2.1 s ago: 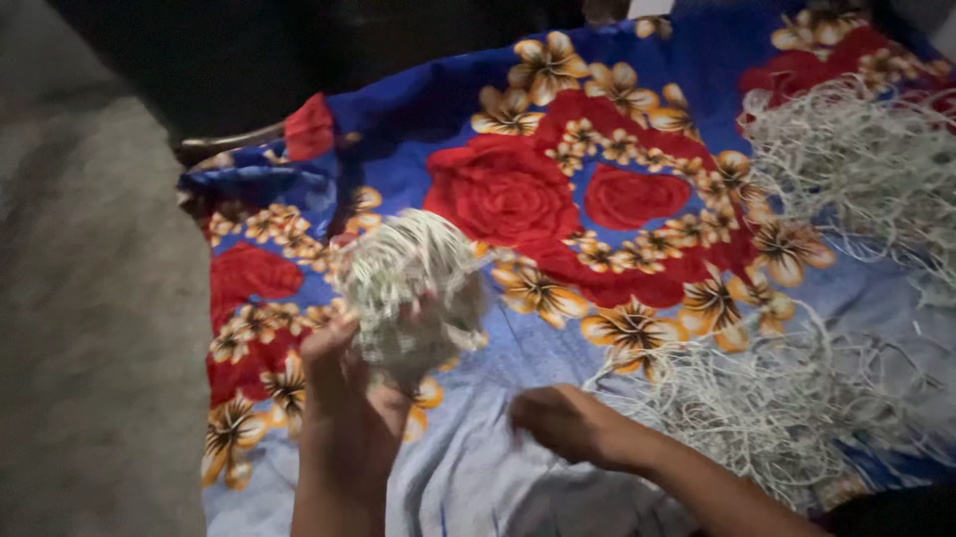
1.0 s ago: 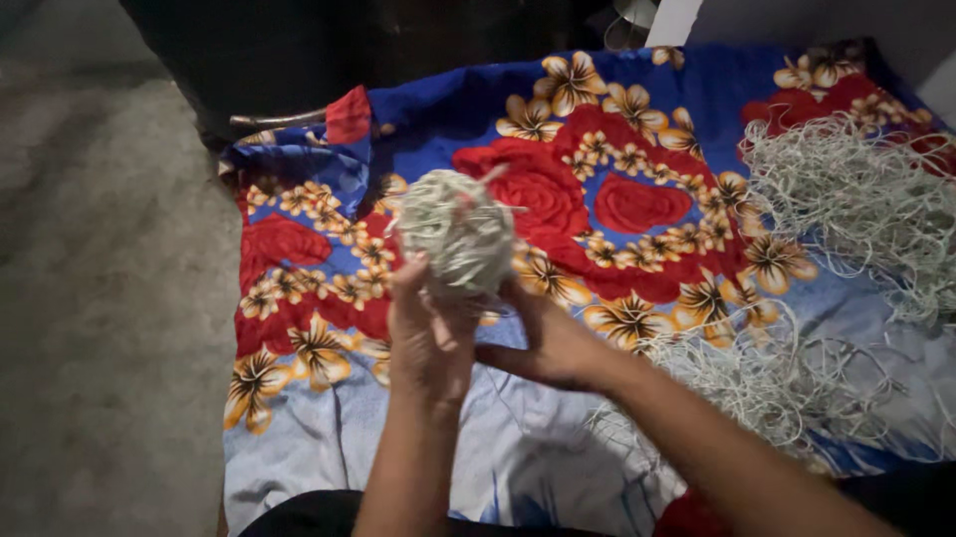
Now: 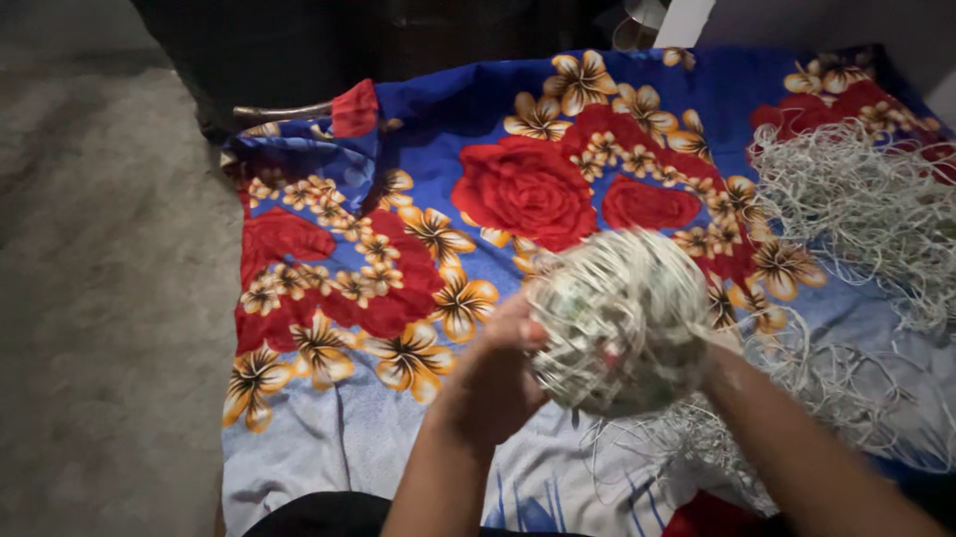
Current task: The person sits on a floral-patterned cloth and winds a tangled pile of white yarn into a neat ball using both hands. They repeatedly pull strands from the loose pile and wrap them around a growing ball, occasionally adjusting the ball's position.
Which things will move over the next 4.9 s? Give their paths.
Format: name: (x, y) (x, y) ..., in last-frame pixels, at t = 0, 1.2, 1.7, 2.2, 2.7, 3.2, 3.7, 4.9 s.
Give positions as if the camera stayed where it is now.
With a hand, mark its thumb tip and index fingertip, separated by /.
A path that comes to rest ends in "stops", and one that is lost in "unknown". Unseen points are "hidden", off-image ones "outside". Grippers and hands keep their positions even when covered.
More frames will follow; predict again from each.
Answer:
ball of white yarn: (620, 322) (666, 387) (658, 340) (563, 270) (556, 280) (594, 273) (516, 255) (418, 282)
smaller tangle of loose white yarn: (762, 410) (762, 410) (762, 410) (762, 410) (762, 410) (762, 410) (755, 329) (736, 374)
left hand: (539, 327)/(600, 271) (648, 403)/(646, 321) (629, 356)/(609, 296) (560, 276)/(508, 252) (576, 296)/(512, 264) (607, 322)/(585, 258) (554, 301)/(473, 254) (368, 281)/(412, 260)
right hand: (598, 319)/(599, 336) (669, 284)/(669, 293) (635, 337)/(624, 345) (592, 419)/(591, 378) (614, 423)/(609, 375) (624, 367)/(656, 360) (758, 327)/(741, 284) (569, 346)/(558, 355)

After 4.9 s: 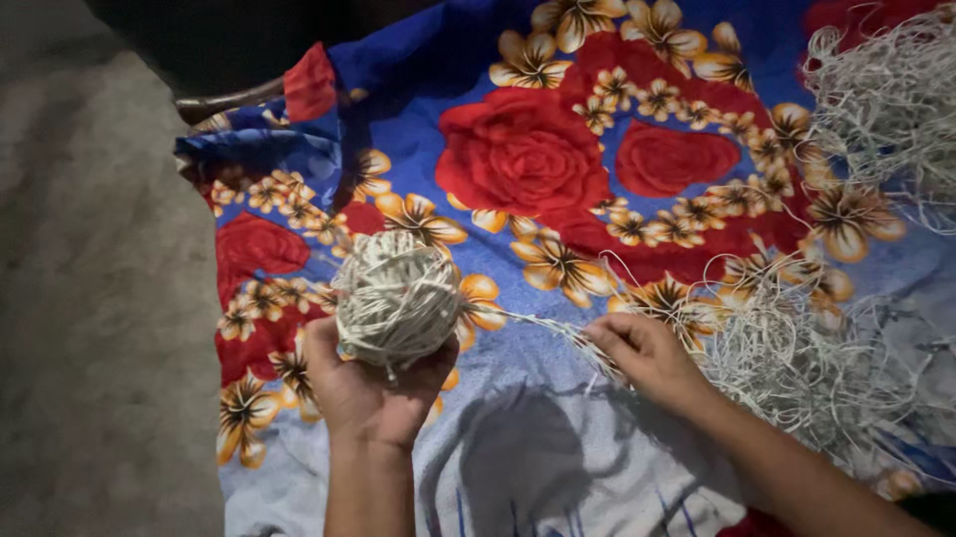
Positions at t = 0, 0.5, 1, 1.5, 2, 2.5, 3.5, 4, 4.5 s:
ball of white yarn: (396, 298) (493, 361) (428, 374) (430, 367) (448, 329) (531, 346) (461, 297) (514, 353) (638, 517)
smaller tangle of loose white yarn: (799, 365) (799, 365) (799, 365) (799, 365) (799, 365) (799, 365) (799, 365) (779, 374) (791, 339)
left hand: (334, 310)/(386, 273) (460, 340)/(481, 328) (447, 406)/(431, 343) (517, 384)/(510, 340) (494, 326)/(457, 294) (539, 379)/(514, 320) (486, 305)/(409, 294) (526, 365)/(529, 312) (623, 526)/(640, 457)
right hand: (592, 333)/(581, 341) (676, 322)/(666, 346) (693, 345)/(698, 340) (630, 361)/(623, 339) (620, 360)/(607, 351) (543, 263)/(548, 266) (639, 432)/(666, 471) (744, 370)/(742, 330) (741, 342)/(795, 286)

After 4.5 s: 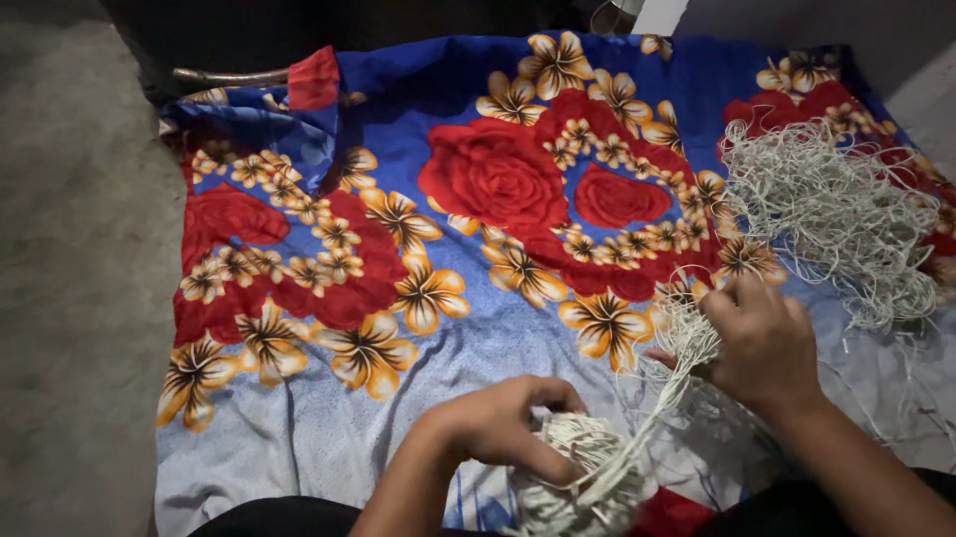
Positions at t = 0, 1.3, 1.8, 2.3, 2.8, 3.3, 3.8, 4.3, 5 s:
ball of white yarn: (580, 474) (397, 305) (390, 311) stops
smaller tangle of loose white yarn: (699, 351) (690, 384) (669, 381) (672, 374) (650, 370) (614, 348) (617, 337) (739, 345) (756, 346)
left hand: (567, 479)/(581, 432) (407, 306)/(359, 277) (382, 320)/(328, 267) (584, 392)/(571, 377) (539, 359)/(541, 348) (531, 355)/(522, 351) (537, 334)/(518, 330) (474, 318)/(452, 283) (515, 317)/(511, 321)
right hand: (664, 345)/(705, 302) (712, 355)/(720, 328) (703, 331)/(705, 309) (600, 398)/(595, 377) (747, 338)/(732, 321) (782, 307)/(794, 248) (633, 355)/(650, 331) (820, 336)/(840, 306) (599, 370)/(599, 296)

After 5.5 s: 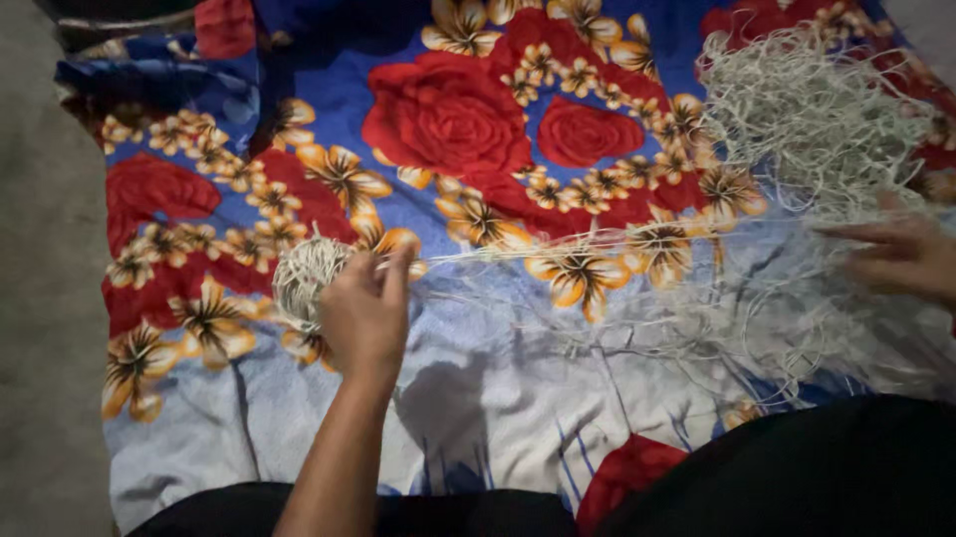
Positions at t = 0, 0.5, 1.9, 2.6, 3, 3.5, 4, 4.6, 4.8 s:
ball of white yarn: (318, 283) (318, 283) (318, 283) (318, 283) (318, 283) (318, 283) (318, 283) (394, 261) (401, 263)
smaller tangle of loose white yarn: (739, 306) (742, 308) (783, 335) (792, 336) (781, 346) stops
left hand: (413, 249)/(399, 272) (450, 282)/(418, 263) (481, 331)/(471, 285) (457, 309)/(460, 303) (484, 360)/(440, 291) (653, 448)/(643, 397) (471, 358)/(470, 332) (437, 280)/(347, 258) (425, 295)/(352, 251)

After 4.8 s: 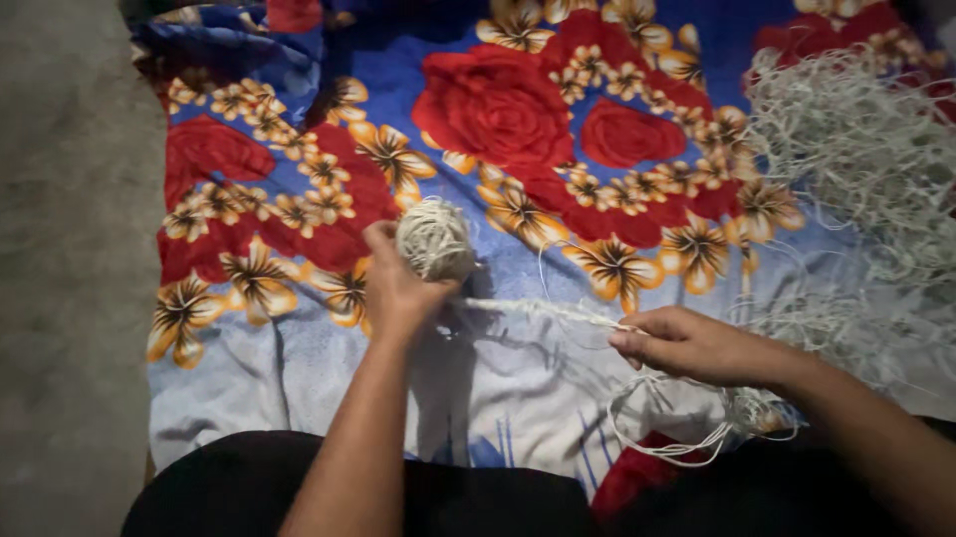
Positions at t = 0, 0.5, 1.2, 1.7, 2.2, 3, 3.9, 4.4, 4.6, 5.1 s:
ball of white yarn: (436, 242) (404, 231) (533, 222) (571, 295) (551, 173) (582, 335) (585, 203) (557, 230) (577, 214) (714, 353)
left hand: (454, 277)/(390, 228) (422, 238)/(375, 239) (548, 237)/(547, 221) (502, 220)/(511, 243) (582, 284)/(588, 296) (509, 236)/(509, 240) (597, 300)/(599, 310) (557, 328)/(535, 319) (532, 281)/(532, 279) (558, 254)/(564, 250)
right hand: (615, 344)/(640, 369) (610, 408)/(633, 414) (562, 279)/(584, 190) (641, 304)/(593, 269) (550, 226)/(619, 140) (673, 335)/(613, 264) (629, 249)/(653, 152) (595, 290)/(579, 209) (602, 276)/(558, 205) (777, 310)/(663, 233)

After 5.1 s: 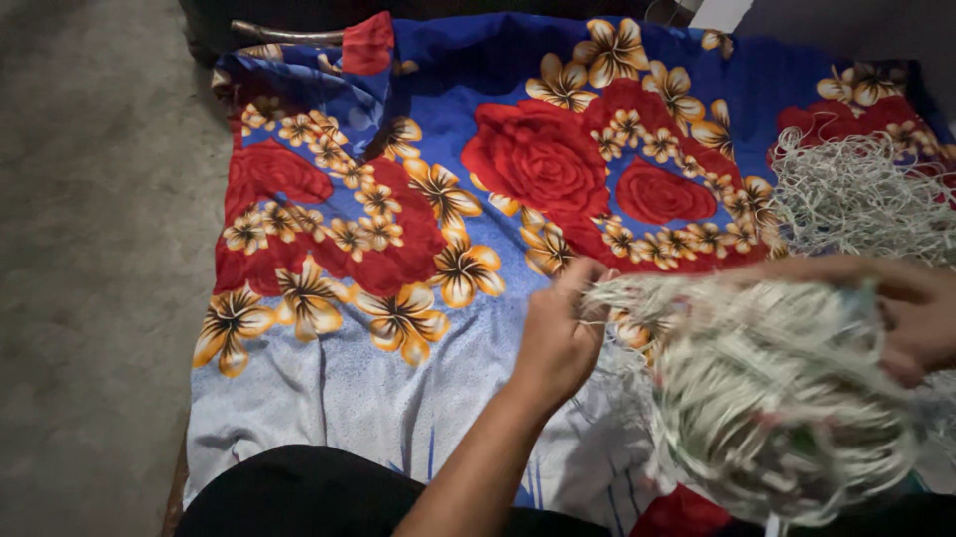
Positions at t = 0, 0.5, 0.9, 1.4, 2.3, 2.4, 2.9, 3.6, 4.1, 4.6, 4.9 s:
ball of white yarn: (780, 400) (683, 224) (696, 262) (807, 277) (738, 306) (764, 382) (783, 176) (703, 268) (700, 217) (654, 219) (658, 362)
smaller tangle of loose white yarn: (841, 408) (841, 408) (794, 399) (678, 384) (626, 389) (617, 375) (597, 318) (597, 309) (533, 372) (613, 302) (577, 321)
left hand: (605, 298)/(610, 295) (609, 352)/(603, 349) (530, 286)/(536, 286) (540, 310)/(556, 310) (524, 276)/(531, 263) (543, 272)/(552, 250) (586, 270)/(619, 280) (545, 286)/(529, 283) (577, 263)/(578, 292) (599, 307)/(580, 301) (584, 335)/(561, 314)
right hand: (821, 369)/(709, 289) (690, 271)/(712, 190) (711, 330)/(665, 242) (790, 291)/(716, 235) (771, 343)/(702, 279) (783, 382)/(704, 313) (864, 198)/(794, 146) (712, 315)/(693, 251) (753, 271)/(733, 225) (662, 263)/(668, 199) (706, 389)/(648, 324)

